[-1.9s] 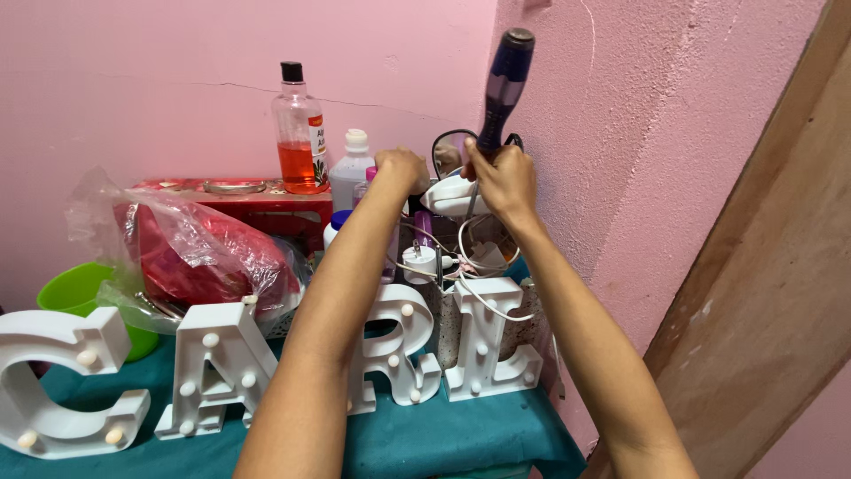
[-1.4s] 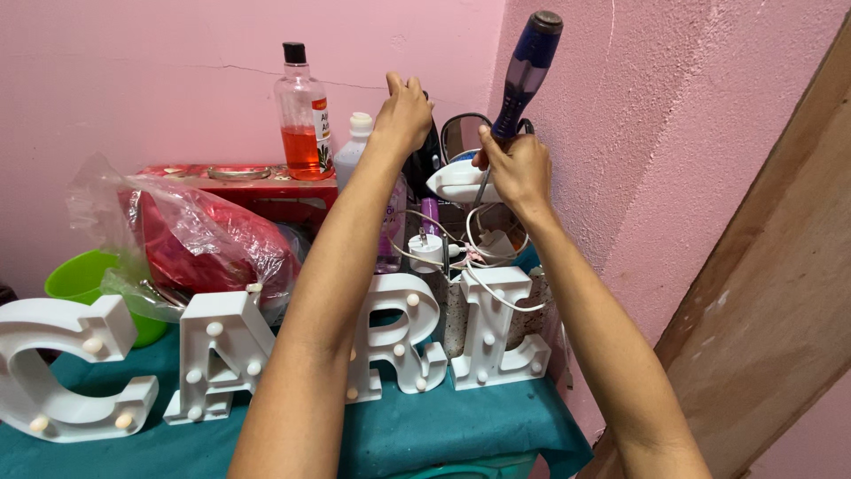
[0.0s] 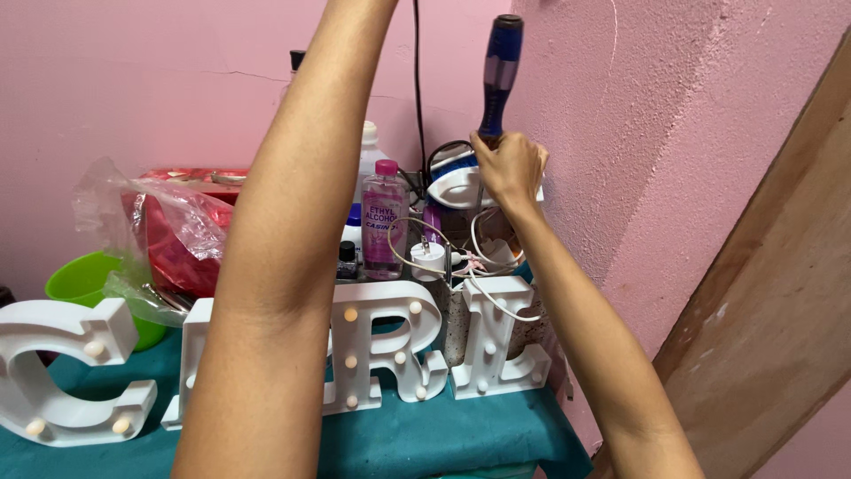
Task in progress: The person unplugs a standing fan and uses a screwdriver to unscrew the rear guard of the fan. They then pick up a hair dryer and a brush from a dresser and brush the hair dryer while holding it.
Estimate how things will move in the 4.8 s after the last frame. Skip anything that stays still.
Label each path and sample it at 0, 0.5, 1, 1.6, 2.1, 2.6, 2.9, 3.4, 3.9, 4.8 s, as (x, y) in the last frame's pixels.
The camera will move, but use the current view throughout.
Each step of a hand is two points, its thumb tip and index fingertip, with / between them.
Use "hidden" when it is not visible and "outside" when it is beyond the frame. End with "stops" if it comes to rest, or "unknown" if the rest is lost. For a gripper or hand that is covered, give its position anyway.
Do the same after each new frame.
blue-handled screwdriver: (493, 117) (431, 96) (488, 70) (500, 39) (530, 48) (537, 47) (543, 44) (538, 44) (544, 56) (529, 63)
black hair dryer: hidden hidden hidden (441, 32) (482, 40) (485, 39) (490, 30) (489, 32) (491, 48) (481, 38)
black hairbrush: hidden hidden hidden hidden hidden hidden hidden hidden (436, 104) (438, 129)
right hand: (465, 125)/(472, 152) (399, 96)/(399, 91) (463, 53)/(452, 66) outside/(456, 14) (484, 16)/(471, 32) (494, 20)/(480, 39) (503, 13)/(488, 27) (492, 24)/(482, 38) (502, 21)/(492, 36) (485, 45)/(478, 60)

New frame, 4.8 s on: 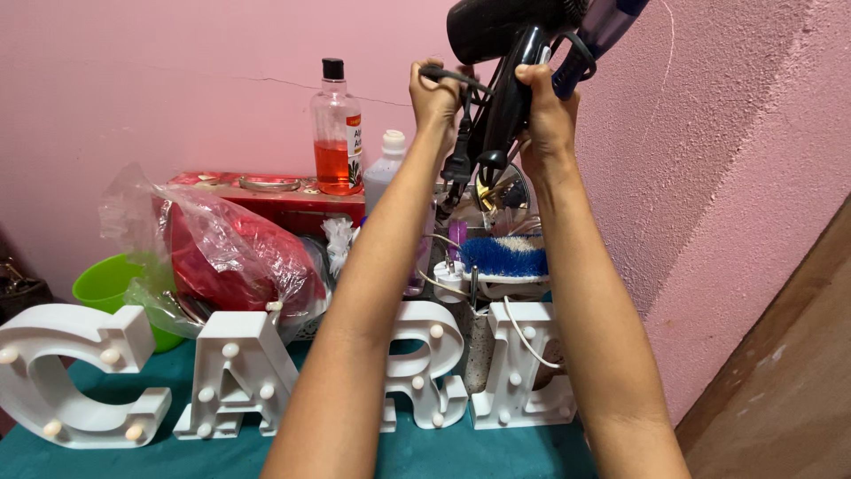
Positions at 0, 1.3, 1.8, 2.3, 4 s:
blue-handled screwdriver: (569, 75) (565, 88) (561, 84) (612, 67) hidden
black hair dryer: (519, 48) (520, 51) (520, 49) (566, 30) (637, 47)
black hairbrush: (468, 140) (461, 135) (455, 127) (460, 167) (463, 188)
left hand: (470, 43)/(444, 20) (475, 88)/(444, 52) (509, 77)/(474, 41) (495, 134)/(480, 94) (493, 22)/outside
right hand: (522, 55)/(514, 70) (511, 66)/(506, 76) (506, 64)/(507, 70) (555, 50)/(550, 64) outside/(705, 11)

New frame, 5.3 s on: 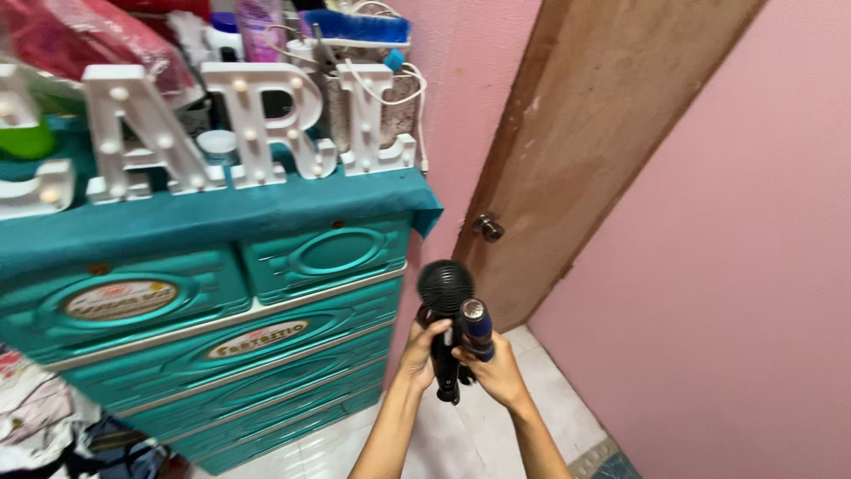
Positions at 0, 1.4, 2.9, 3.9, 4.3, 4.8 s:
blue-handled screwdriver: (479, 335) (475, 337) hidden (381, 309) (413, 315) (531, 426)
black hair dryer: (445, 303) (400, 293) (408, 308) (389, 295) (431, 306) (566, 428)
blue and white scrub brush: (354, 31) hidden hidden outside (590, 211) outside
left hand: (449, 323)/(447, 299) (402, 302)/(418, 310) (425, 349)/(424, 325) (395, 326)/(395, 304) (436, 339)/(436, 327) (567, 478)/(568, 461)
right hand: (454, 347)/(461, 332) (501, 335)/(470, 314) (439, 300)/(437, 292) outside (667, 218)/(658, 186) outside

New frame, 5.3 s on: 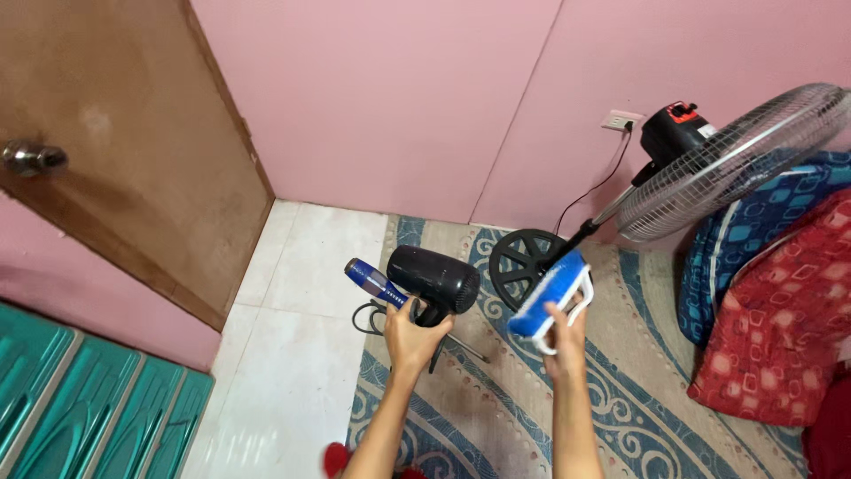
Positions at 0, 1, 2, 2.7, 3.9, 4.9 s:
blue-handled screwdriver: (399, 302) (423, 247) (462, 244) (446, 230) (455, 253) (450, 244)
black hair dryer: (433, 285) (460, 239) (507, 231) (489, 221) (484, 245) (478, 236)
blue and white scrub brush: (552, 301) (530, 242) (581, 203) (583, 215) (564, 231) (536, 241)
left hand: (451, 314)/(425, 305) (467, 272)/(447, 254) (511, 267)/(492, 239) (503, 258)/(485, 245) (494, 279)/(481, 263) (486, 273)/(472, 250)
right hand: (548, 302)/(567, 283) (507, 262)/(545, 239) (538, 251)/(618, 181) (572, 224)/(622, 190) (546, 255)/(587, 228) (526, 260)/(545, 236)

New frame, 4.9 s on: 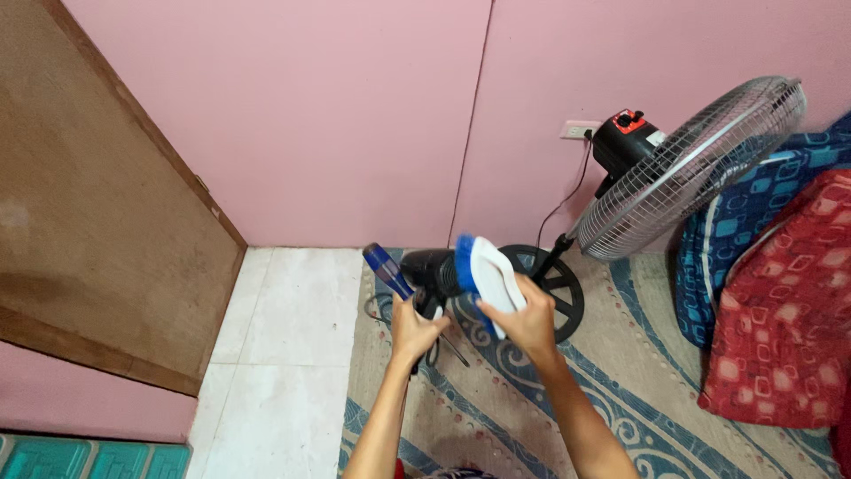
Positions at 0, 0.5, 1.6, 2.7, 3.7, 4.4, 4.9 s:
blue-handled screwdriver: (403, 289) (395, 285) (387, 295) (390, 289) (417, 277) (396, 281) (399, 276)
black hair dryer: (432, 277) (430, 274) (420, 276) (421, 268) (439, 261) (415, 245) (415, 244)
blue and white scrub brush: (488, 279) (487, 280) (511, 228) (496, 250) (494, 295) (523, 297) (551, 324)
left hand: (444, 316)/(428, 292) (442, 315)/(416, 285) (441, 312)/(413, 292) (442, 309)/(412, 283) (426, 278)/(453, 286) (413, 272)/(430, 285) (420, 279)/(429, 296)
right hand: (479, 302)/(498, 272) (478, 304)/(502, 273) (498, 242)/(530, 220) (481, 272)/(508, 248) (519, 293)/(484, 287) (549, 301)/(513, 284) (585, 347)/(524, 295)

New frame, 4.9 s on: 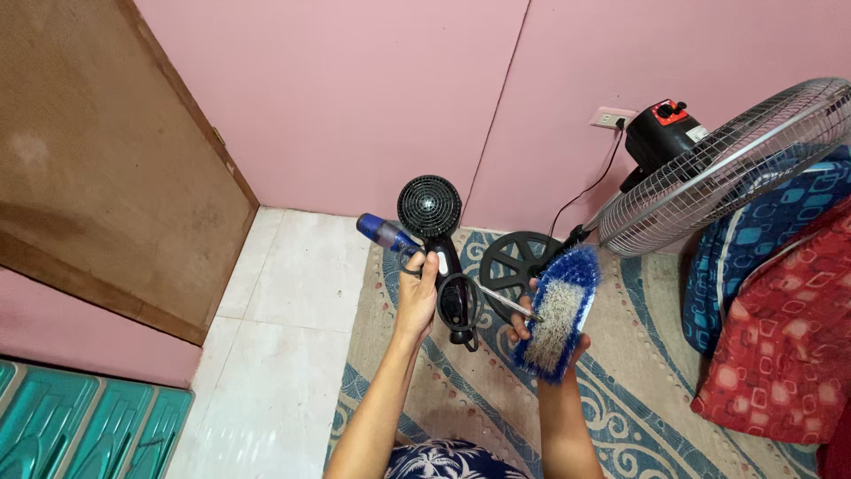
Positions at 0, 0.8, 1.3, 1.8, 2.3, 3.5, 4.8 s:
blue-handled screwdriver: (411, 250) (411, 256) (405, 254) (400, 250) (458, 293) (401, 259) hidden
black hair dryer: (431, 220) (430, 219) (428, 220) (419, 218) (440, 234) (447, 236) (437, 272)
blue and white scrub brush: (558, 314) (563, 324) (577, 304) (591, 297) (545, 301) (533, 295) (551, 271)
left hand: (432, 255)/(439, 273) (431, 253)/(444, 265) (433, 258)/(441, 273) (422, 252)/(435, 268) (421, 271)/(435, 274) (431, 257)/(442, 269) (424, 300)/(449, 279)
right hand: (591, 340)/(535, 282) (585, 350)/(547, 284) (569, 330)/(563, 282) (557, 333)/(590, 268) (546, 333)/(537, 268) (535, 322)/(525, 245) (542, 291)/(557, 254)

